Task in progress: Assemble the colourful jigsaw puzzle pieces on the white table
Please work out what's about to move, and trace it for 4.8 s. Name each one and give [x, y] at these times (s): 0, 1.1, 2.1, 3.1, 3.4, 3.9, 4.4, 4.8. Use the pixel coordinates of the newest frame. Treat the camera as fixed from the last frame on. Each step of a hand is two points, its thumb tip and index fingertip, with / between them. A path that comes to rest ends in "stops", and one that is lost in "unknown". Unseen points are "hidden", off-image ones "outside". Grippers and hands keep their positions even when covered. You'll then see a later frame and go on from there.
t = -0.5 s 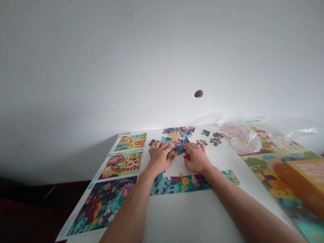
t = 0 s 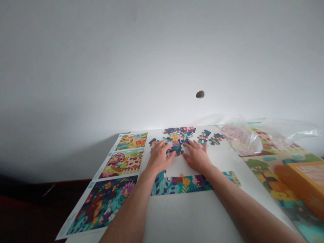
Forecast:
dark red puzzle piece: hidden hidden [200, 164] [203, 164] [203, 163] [202, 163] [203, 164] [188, 154]
left hand: [173, 153]/[173, 149] [176, 155]/[178, 151] [166, 149]/[160, 144] [179, 169]/[186, 161] [178, 167]/[186, 160] [170, 162]/[185, 158] [165, 154]/[172, 145] [177, 155]/[179, 149]
right hand: [187, 154]/[184, 145] [191, 151]/[187, 143] [200, 147]/[201, 142] [203, 161]/[207, 155] [201, 159]/[206, 161] [201, 159]/[206, 158] [200, 157]/[205, 161] [191, 148]/[190, 145]

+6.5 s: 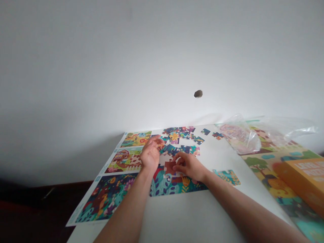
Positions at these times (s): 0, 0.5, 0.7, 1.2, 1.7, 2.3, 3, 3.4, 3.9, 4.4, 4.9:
left hand: [153, 142]/[159, 137] [159, 142]/[167, 140] [162, 142]/[169, 142] [161, 142]/[168, 142] [162, 142]/[168, 142] [161, 142]/[167, 142] [172, 148]/[177, 152] [172, 147]/[176, 155] [173, 149]/[173, 157] [162, 144]/[165, 145] [169, 152]/[171, 146]
right hand: [174, 168]/[173, 163] [172, 170]/[168, 167] [171, 174]/[166, 171] [171, 174]/[166, 173] [171, 176]/[168, 174] [171, 175]/[171, 173] [175, 171]/[178, 172] [172, 176]/[175, 177] [169, 172]/[171, 172] [194, 144]/[194, 142] [191, 149]/[188, 143]

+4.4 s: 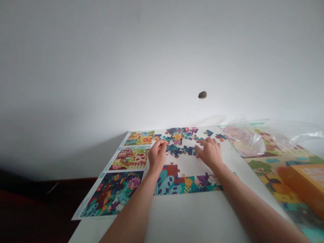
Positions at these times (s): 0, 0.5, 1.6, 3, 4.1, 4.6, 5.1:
orange and teal puzzle piece: hidden hidden [178, 147] [186, 149] [189, 150] stops
left hand: [165, 144]/[168, 144] [172, 152]/[174, 146] [175, 155]/[176, 147] [169, 151]/[169, 147] [168, 151]/[168, 146] [178, 156]/[180, 153] [171, 151]/[172, 147]
right hand: [197, 145]/[197, 143] [194, 150]/[191, 144] [194, 153]/[188, 148] [189, 149]/[189, 144] [202, 153]/[196, 143] stops

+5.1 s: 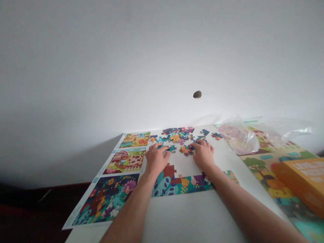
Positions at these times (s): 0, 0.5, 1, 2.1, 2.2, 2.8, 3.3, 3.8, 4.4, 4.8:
navy blue puzzle piece: hidden hidden [190, 148] [189, 147] [190, 147] [186, 154] [179, 167] [179, 168] [191, 151] [193, 147]
orange and teal puzzle piece: [185, 150] [181, 149] [181, 148] [176, 146] stops
left hand: [168, 152]/[169, 148] [176, 158]/[177, 149] [170, 153]/[170, 147] [174, 156]/[178, 152] [174, 156]/[178, 152] [169, 154]/[176, 148] [169, 156]/[176, 150] [173, 168]/[174, 163] [171, 156]/[175, 149] [166, 150]/[167, 145]
right hand: [198, 152]/[191, 145] [187, 152]/[189, 150] [196, 149]/[195, 147] [194, 149]/[193, 145] [191, 151]/[192, 145] [186, 158]/[185, 152] [182, 171]/[176, 165] [182, 168]/[180, 162] [192, 155]/[189, 149] [193, 149]/[188, 144]

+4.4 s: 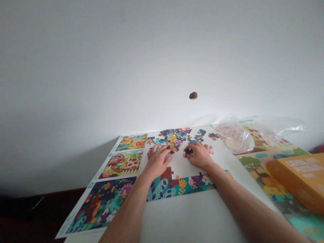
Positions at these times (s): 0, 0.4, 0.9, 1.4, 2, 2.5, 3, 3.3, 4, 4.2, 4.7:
red-brown puzzle piece with teal edge: hidden hidden hidden hidden [166, 138] [166, 138] [170, 140] [167, 145] [179, 146] [181, 158] [179, 171]
left hand: [169, 157]/[172, 151] [163, 152]/[164, 146] [165, 153]/[164, 146] [167, 154]/[164, 146] [167, 153]/[162, 146] [166, 154]/[168, 147] [166, 154]/[171, 147] [166, 152]/[166, 153] [172, 152]/[174, 149] [171, 151]/[173, 151] [165, 154]/[173, 154]
right hand: [189, 156]/[186, 150] [190, 150]/[186, 145] [181, 153]/[179, 154] [183, 150]/[179, 145] [168, 145]/[166, 139] [181, 157]/[178, 152] [199, 143]/[193, 142] [195, 146]/[190, 144] [180, 150]/[179, 143] [181, 155]/[179, 157] [177, 167]/[179, 165]

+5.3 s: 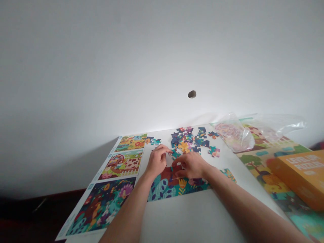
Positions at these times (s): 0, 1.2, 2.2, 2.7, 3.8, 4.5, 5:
orange and red puzzle piece: hidden hidden hidden [187, 147] [175, 172] stops
left hand: [164, 154]/[173, 154] [165, 161]/[171, 164] [173, 160]/[175, 153] [167, 154]/[170, 149] [170, 160]/[176, 160] [169, 159]/[176, 159] [172, 164]/[174, 166]
right hand: [178, 175]/[174, 166] [177, 181]/[181, 166] [189, 150]/[193, 146] [191, 148]/[188, 142] [177, 168]/[177, 166] stops

